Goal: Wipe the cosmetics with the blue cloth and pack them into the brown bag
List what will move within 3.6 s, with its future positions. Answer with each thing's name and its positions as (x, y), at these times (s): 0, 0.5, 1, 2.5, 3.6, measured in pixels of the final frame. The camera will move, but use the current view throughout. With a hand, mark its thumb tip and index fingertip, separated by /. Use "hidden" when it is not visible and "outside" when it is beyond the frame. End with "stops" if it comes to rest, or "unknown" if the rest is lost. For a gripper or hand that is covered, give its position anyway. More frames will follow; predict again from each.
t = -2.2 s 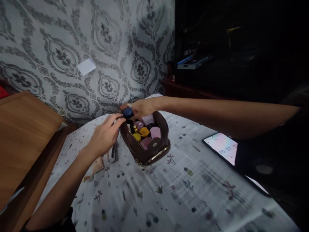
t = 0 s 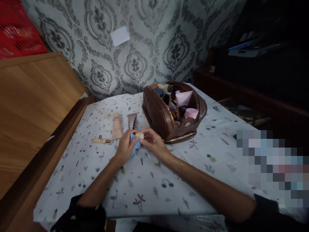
blue cloth: (135, 144) (134, 145) (130, 140) (131, 137) (133, 138)
left hand: (136, 136)/(138, 133) (140, 142)/(139, 130) (130, 133)/(131, 124) (130, 131)/(130, 128) (136, 134)/(135, 132)
right hand: (138, 139)/(141, 135) (143, 132)/(143, 136) (140, 137)/(139, 137) (143, 135)/(142, 138) (139, 141)/(141, 133)

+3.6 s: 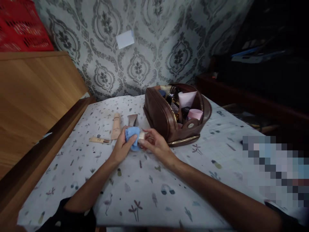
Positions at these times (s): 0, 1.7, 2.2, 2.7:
small jar with gold lid: (141, 138) hidden (156, 119) (144, 143)

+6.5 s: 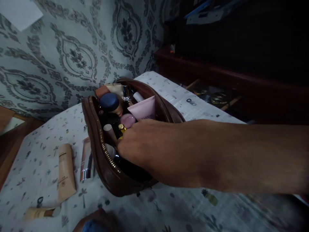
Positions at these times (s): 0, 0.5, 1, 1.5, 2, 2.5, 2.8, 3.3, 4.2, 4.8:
slim beige tube with silver cap: (42, 213) (42, 213) (42, 213) (42, 213) (42, 213) (45, 221) outside outside outside outside

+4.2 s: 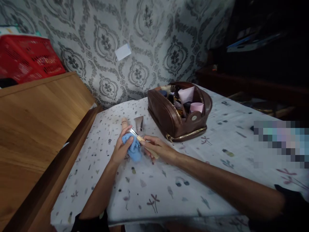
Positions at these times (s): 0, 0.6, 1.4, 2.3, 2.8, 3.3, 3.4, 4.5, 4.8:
blue cloth: (132, 148) (129, 150) (127, 148) (132, 148) (128, 152) (130, 157) (130, 159) (135, 149) (128, 152)
slim beige tube with silver cap: (142, 142) (142, 143) (139, 141) (141, 145) (134, 153) (142, 147) (145, 145) (143, 143) (138, 144)
left hand: (132, 136)/(132, 128) (132, 137)/(132, 135) (130, 136)/(129, 133) (131, 135)/(133, 132) (134, 140)/(137, 145) (139, 149)/(145, 148) (140, 154)/(146, 148) (142, 152)/(144, 148) (136, 152)/(139, 146)
right hand: (139, 141)/(143, 146) (139, 147)/(147, 148) (140, 141)/(144, 147) (140, 141)/(143, 151) (140, 142)/(138, 137) (146, 132)/(147, 133) (147, 129)/(152, 133) (144, 132)/(151, 140) (142, 139)/(143, 138)

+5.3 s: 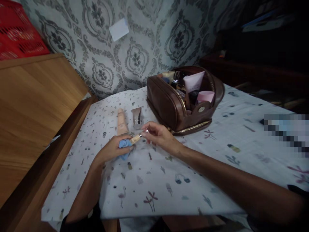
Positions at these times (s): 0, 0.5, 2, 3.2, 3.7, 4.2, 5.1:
blue cloth: (125, 147) (140, 148) (129, 147) (141, 137) (152, 136) (163, 98) (183, 69)
slim beige tube with silver cap: (136, 139) (143, 134) (137, 137) (167, 120) (201, 51) (219, 52) (230, 48)
left hand: (134, 147)/(137, 143) (140, 147)/(145, 136) (132, 143)/(134, 135) (151, 132)/(152, 128) (158, 131)/(164, 126) (171, 94)/(173, 88) (197, 70)/(193, 69)
right hand: (139, 133)/(142, 132) (139, 134)/(146, 137) (142, 130)/(152, 135) (193, 105)/(190, 109) (219, 35)/(220, 42) (239, 30)/(223, 48) outside/(258, 29)

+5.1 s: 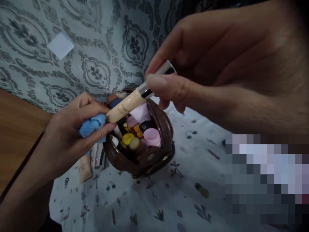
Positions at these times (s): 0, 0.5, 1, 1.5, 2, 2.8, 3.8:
blue cloth: (93, 126) (95, 164) (95, 162) (96, 163) (96, 166) (59, 179) (95, 202)
slim beige tube with silver cap: (133, 101) (128, 119) (124, 131) (121, 141) (118, 139) hidden hidden
metallic pinkish-silver tube: (100, 156) (100, 156) (100, 156) (100, 156) (100, 156) (100, 156) (98, 176)
left hand: (114, 122)/(116, 116) (108, 157)/(118, 146) (107, 154)/(116, 146) (106, 153)/(116, 143) (105, 157)/(112, 143) (55, 161)/(62, 155) (98, 192)/(102, 181)

